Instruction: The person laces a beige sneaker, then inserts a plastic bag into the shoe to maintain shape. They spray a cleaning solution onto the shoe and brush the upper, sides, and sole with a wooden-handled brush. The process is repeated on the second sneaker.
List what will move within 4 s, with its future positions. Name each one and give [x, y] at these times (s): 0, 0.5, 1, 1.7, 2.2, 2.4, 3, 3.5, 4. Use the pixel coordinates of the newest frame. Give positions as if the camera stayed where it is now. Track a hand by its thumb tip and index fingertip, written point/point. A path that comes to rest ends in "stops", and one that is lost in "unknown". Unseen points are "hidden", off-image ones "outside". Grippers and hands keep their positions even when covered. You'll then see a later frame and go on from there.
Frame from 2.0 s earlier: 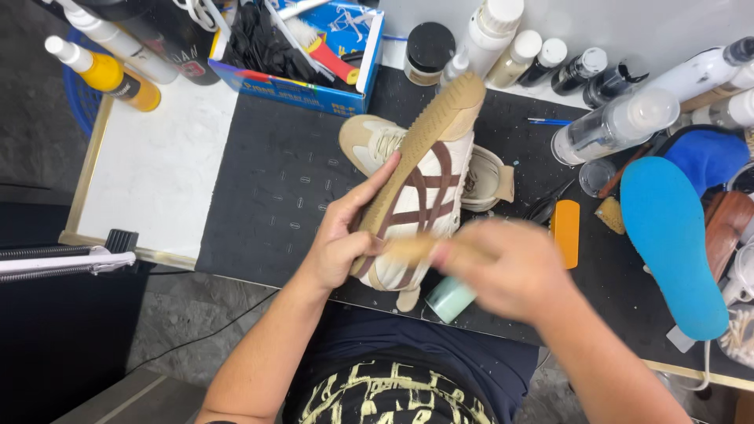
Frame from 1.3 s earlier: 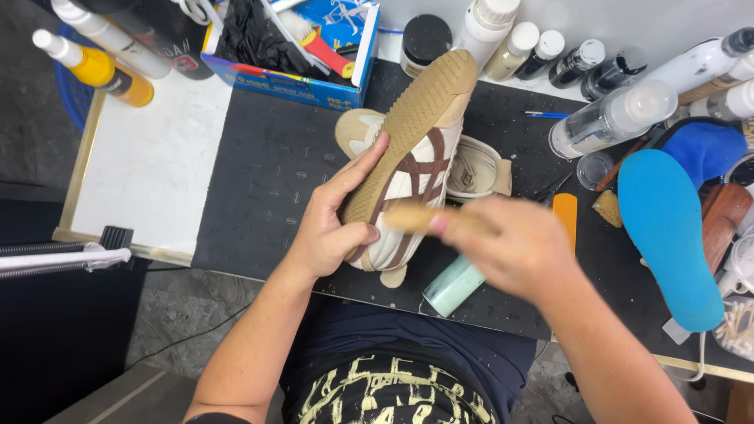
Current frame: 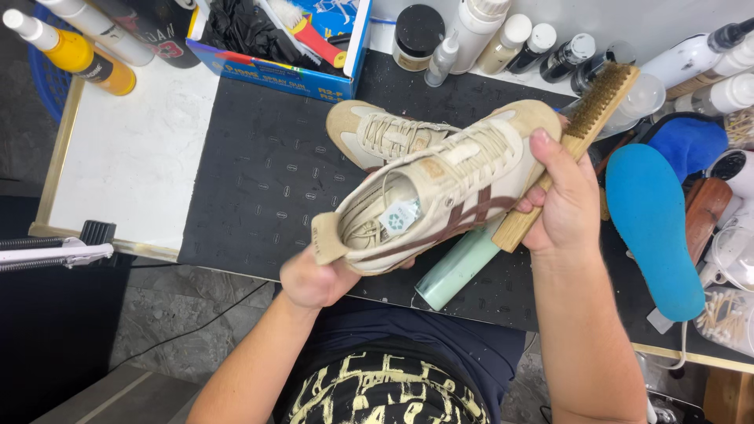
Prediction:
beige sneaker with brown stripes: [438, 188] [417, 134] [406, 146] [397, 136] [394, 152] [396, 146] [392, 141] [383, 153] [359, 165]
wooden-handled brush: [568, 153] [442, 204] [480, 162] [428, 205] [433, 185] [457, 168] [410, 219] [475, 155] [477, 196]
left hand: [342, 269]/[386, 193] [395, 223]/[381, 174] [391, 230]/[369, 174] [385, 225]/[353, 172] [384, 229]/[358, 176] [378, 232]/[358, 176] [381, 231]/[358, 181] [361, 234]/[340, 174] [309, 244]/[306, 173]
right hand: [539, 135]/[531, 122] [450, 218]/[470, 173] [461, 192]/[483, 155] [445, 208]/[464, 171] [426, 210]/[442, 176] [436, 199]/[453, 164] [414, 224]/[429, 190] [457, 180]/[479, 148] [474, 204]/[489, 170]

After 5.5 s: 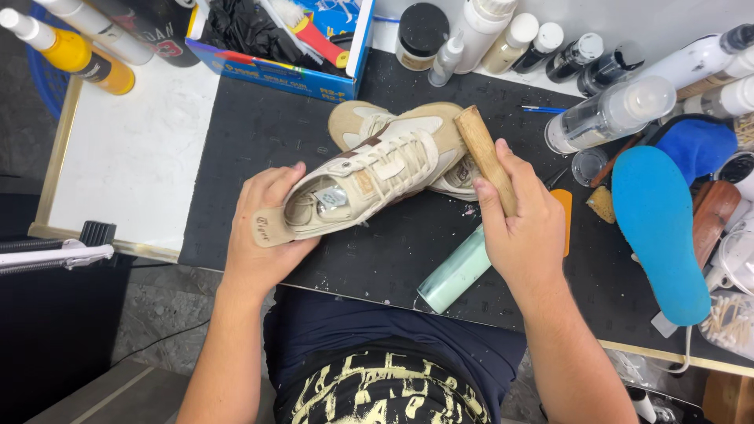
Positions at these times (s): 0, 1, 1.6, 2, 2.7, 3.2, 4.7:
beige sneaker with brown stripes: [371, 174] [398, 177] [401, 190] [403, 186] [267, 184] stops
beige sneaker with brown stripes: [368, 125] [368, 125] [368, 125] [368, 125] [411, 169] [409, 173] [395, 171]
wooden-handled brush: [488, 161] [469, 168] [471, 152] [566, 136] [494, 184] [439, 240] [477, 128]
left hand: [331, 233]/[305, 167] [388, 228]/[364, 164] [403, 252]/[380, 213] [381, 249]/[355, 193] [388, 233]/[369, 208] [421, 246]/[375, 173] [380, 235]/[348, 154]
right hand: [479, 180]/[500, 145] [475, 176]/[490, 142] [472, 175]/[487, 142] [534, 157]/[563, 127] [472, 213]/[493, 191] [424, 276]/[442, 261] [459, 168]/[469, 156]

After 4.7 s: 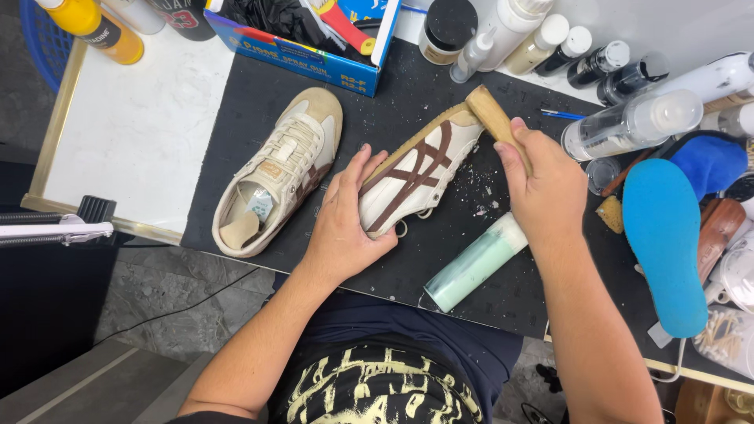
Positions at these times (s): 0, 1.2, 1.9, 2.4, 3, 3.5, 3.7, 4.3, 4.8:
beige sneaker with brown stripes: [418, 168] [424, 158] [425, 167] [416, 160] [424, 172] [428, 163] [433, 159] [436, 166] [432, 170]
wooden-handled brush: [500, 130] [436, 174] [478, 136] [503, 147] [498, 160] [457, 194] [446, 189] [461, 176] [482, 170]
left hand: [392, 231]/[367, 146] [395, 237]/[364, 136] [390, 235]/[372, 144] [356, 173]/[381, 156] [400, 260]/[382, 242] [405, 251]/[385, 198] [410, 249]/[393, 192] [410, 260]/[406, 198] [407, 261]/[405, 206]
right hand: [477, 169]/[488, 157] [463, 172]/[476, 161] [471, 163]/[487, 154] [504, 168]/[517, 144] [493, 179]/[509, 153] [454, 210]/[467, 175] [454, 201]/[468, 173] [460, 196]/[476, 181] [471, 197]/[486, 176]

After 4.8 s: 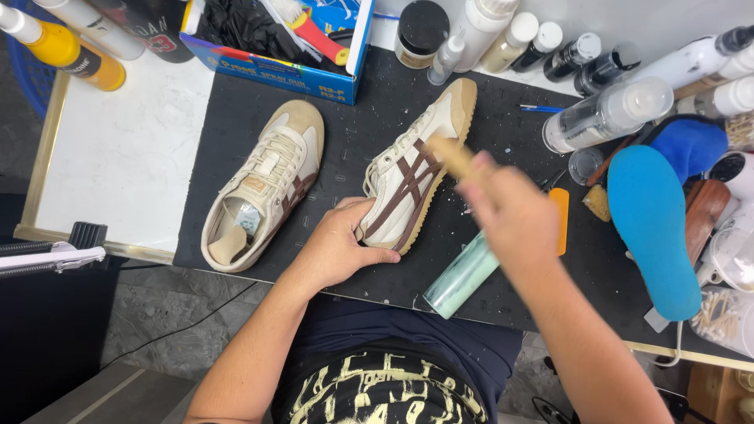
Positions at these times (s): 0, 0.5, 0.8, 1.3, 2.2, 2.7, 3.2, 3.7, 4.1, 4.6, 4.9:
beige sneaker with brown stripes: [416, 171] [418, 171] [416, 167] [414, 175] [399, 181] [395, 180] [411, 201] [412, 195] [411, 196] [405, 190] [397, 186]
wooden-handled brush: [463, 168] [419, 217] [438, 204] [525, 143] [518, 159] [510, 174] [503, 178] [512, 173] [503, 176] [490, 162] [473, 146]
left hand: [396, 262]/[391, 207] [393, 261]/[391, 207] [392, 259]/[390, 205] [361, 256]/[368, 215] [360, 233]/[356, 218] [358, 230]/[356, 219] [382, 259]/[376, 225] [377, 235]/[378, 210] [372, 239]/[370, 213] [337, 207]/[345, 193] [329, 217]/[337, 204]
right hand: [454, 195]/[468, 174] [439, 216]/[456, 205] [445, 211]/[457, 183] [510, 166]/[526, 143] [504, 188]/[518, 176] [509, 191]/[522, 171] [511, 190]/[522, 172] [503, 187]/[515, 176] [498, 189]/[512, 178] [485, 175]/[498, 162] [469, 165]/[485, 146]

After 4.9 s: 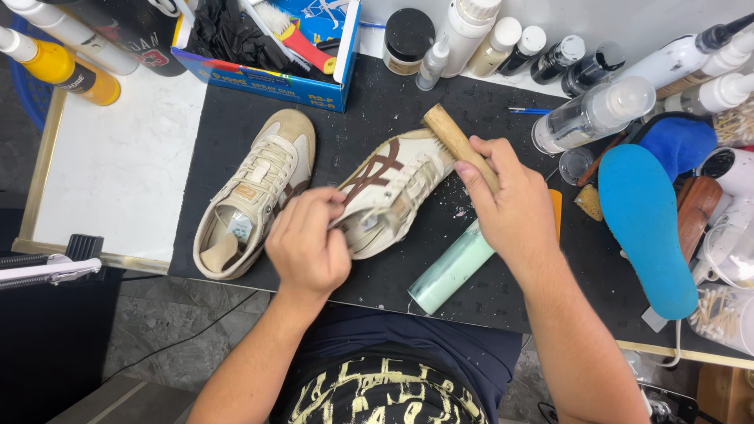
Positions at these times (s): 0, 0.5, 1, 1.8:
beige sneaker with brown stripes: [389, 191] [404, 187] [394, 183] [377, 179]
wooden-handled brush: [462, 148] [444, 165] [469, 153] [492, 182]
left hand: [324, 225]/[331, 211] [363, 245]/[366, 240] [351, 237]/[353, 221] [338, 207]/[336, 175]
right hand: [459, 167]/[474, 148] [455, 180]/[467, 155] [473, 170]/[486, 153] [492, 203]/[505, 178]

